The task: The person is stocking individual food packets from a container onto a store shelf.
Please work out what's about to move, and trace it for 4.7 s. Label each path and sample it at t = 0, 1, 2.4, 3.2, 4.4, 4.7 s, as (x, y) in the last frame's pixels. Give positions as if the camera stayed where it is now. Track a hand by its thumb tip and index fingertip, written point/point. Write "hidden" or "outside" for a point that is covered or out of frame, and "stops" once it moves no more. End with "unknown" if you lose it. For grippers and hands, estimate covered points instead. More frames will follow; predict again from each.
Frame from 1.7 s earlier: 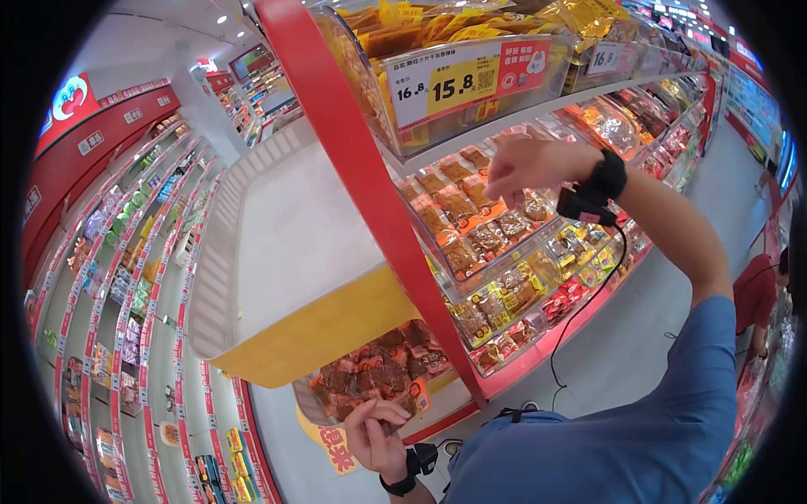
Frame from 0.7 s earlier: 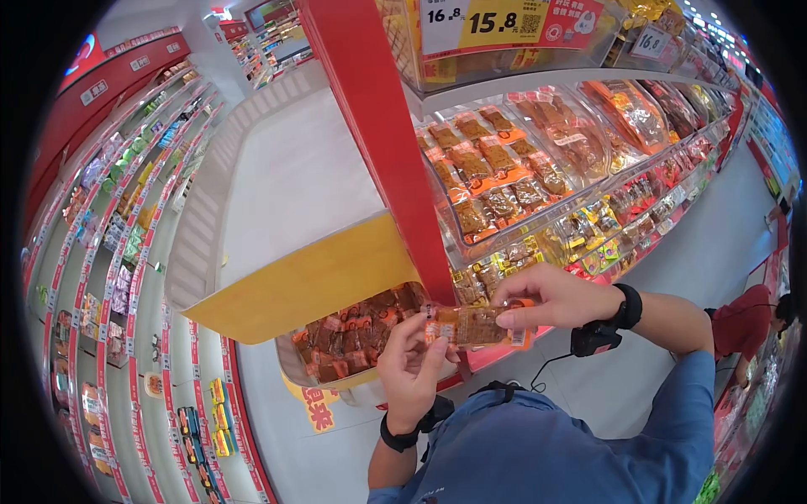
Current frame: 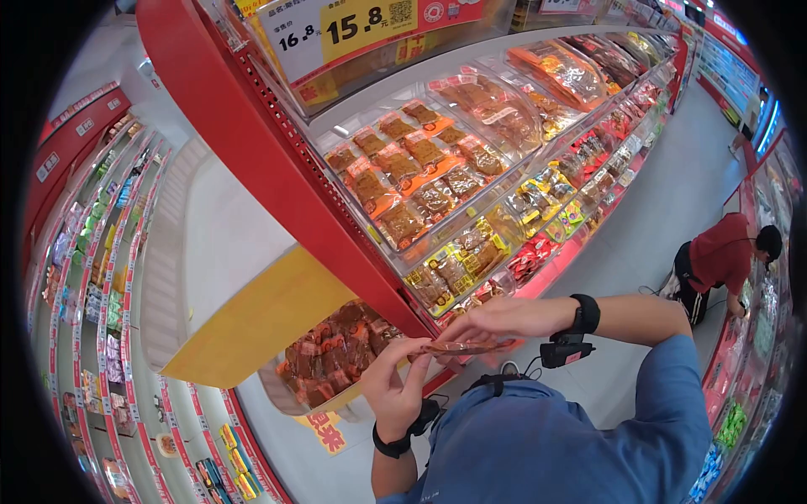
orange-edged brown snack packet: (467, 345) (440, 109) (420, 114) stops
orange-edged brown snack packet: hidden hidden hidden hidden (407, 353) (422, 343)
left hand: (425, 358)/(419, 340) (381, 343)/(356, 329) (379, 354)/(345, 331) (347, 350)/(338, 338) (394, 370)/(385, 349) (433, 356)/(403, 334)
right hand: (467, 329)/(448, 348) (440, 101)/(446, 106) (473, 168)/(465, 151) (476, 153)/(475, 152) (455, 384)/(463, 369) (451, 363)/(470, 355)

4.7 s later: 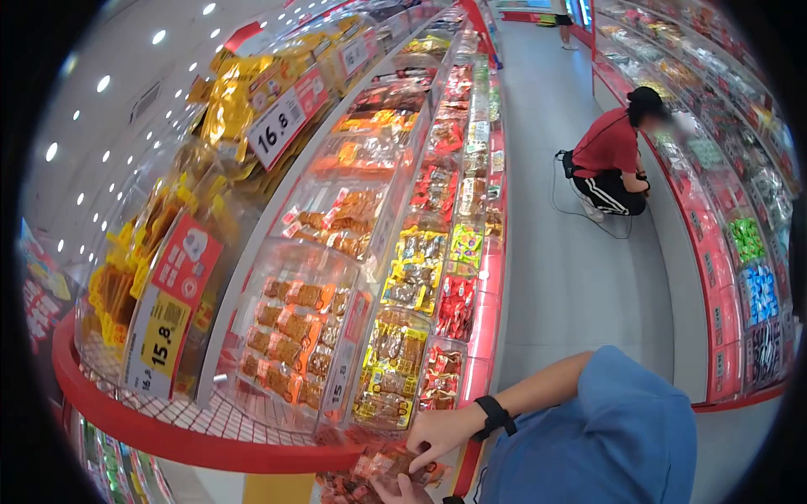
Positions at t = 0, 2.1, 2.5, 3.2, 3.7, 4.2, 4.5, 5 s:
orange-edged brown snack packet: (388, 466) (272, 390) (242, 356) (243, 381) stops
orange-edged brown snack packet: hidden hidden hidden hidden hidden outside (369, 462) (358, 438)
left hand: (402, 470)/(376, 465) (354, 498)/(343, 499) (356, 494)/(340, 495) (358, 491)/(347, 493) (357, 492)/(347, 492) outside/(350, 502) (395, 462)/(363, 456) (393, 453)/(367, 446)
right hand: (415, 470)/(431, 451) (305, 358)/(298, 349) (240, 336)/(245, 344) (263, 367)/(256, 352) (253, 354)/(254, 348) (314, 431)/(327, 418) (365, 462)/(368, 450) (369, 439)/(377, 425)

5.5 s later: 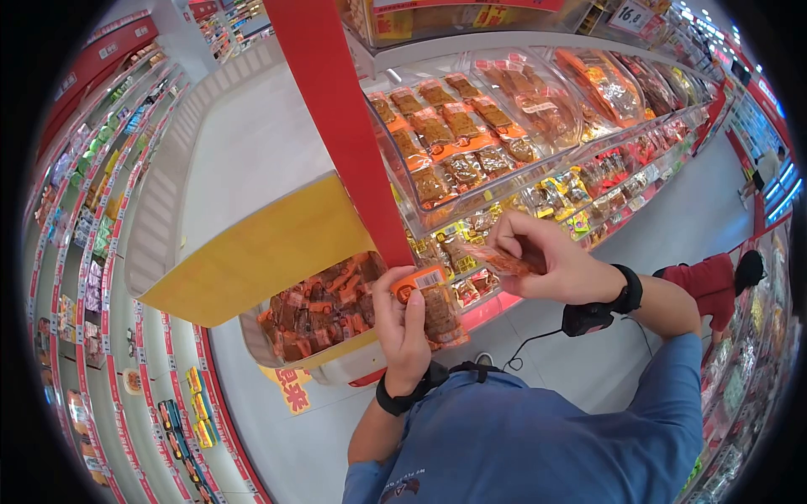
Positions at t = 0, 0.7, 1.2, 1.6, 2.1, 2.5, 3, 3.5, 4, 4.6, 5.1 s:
orange-edged brown snack packet: (502, 261) (506, 270) (530, 252) (529, 220) (436, 90) (428, 94) (418, 99) (410, 104) (415, 100) stops
orange-edged brown snack packet: (431, 306) (472, 304) (487, 285) (421, 331) (331, 297) (333, 298) (333, 298) (334, 295) (331, 301) (454, 320) (470, 102)
left hand: (419, 294)/(404, 267) (485, 358)/(505, 353) (457, 350)/(470, 340) (441, 337)/(438, 329) (348, 300)/(342, 300) (345, 297)/(339, 302) (346, 296)/(339, 297) (348, 296)/(341, 300) (350, 300)/(345, 302) (466, 343)/(461, 323) (351, 299)/(337, 288)
right hand: (502, 286)/(524, 256) (493, 305)/(466, 246) (506, 282)/(484, 238) (514, 256)/(485, 198) (441, 116)/(451, 104) (389, 103)/(404, 111) (418, 109)/(434, 107) (413, 118)/(434, 108) (439, 112)/(464, 102) (471, 325)/(469, 314) (481, 95)/(490, 108)

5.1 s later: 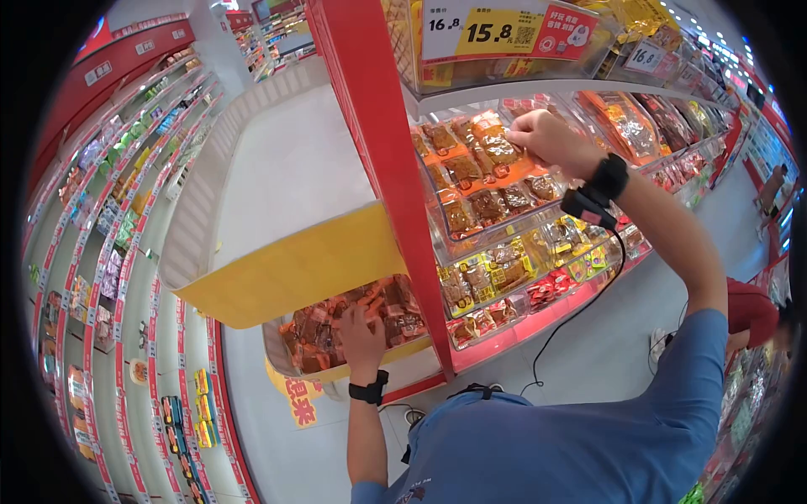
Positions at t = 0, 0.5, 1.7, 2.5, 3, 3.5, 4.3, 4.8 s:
orange-edged brown snack packet: (497, 142) (495, 121) (468, 130) stops
left hand: (375, 319)/(361, 307) (376, 318)/(361, 312) (393, 285)/(387, 282) (407, 276)/(399, 268) (420, 271)/(410, 262) (411, 281)/(403, 270) (409, 306)/(401, 294) (363, 294)/(359, 285)
right hand: (507, 137)/(515, 149) (472, 120)/(478, 131) (524, 169)/(531, 160) (539, 177)/(546, 181) (543, 178)/(548, 188) (541, 175)/(547, 184) (536, 167)/(540, 170) (532, 166)/(537, 171)

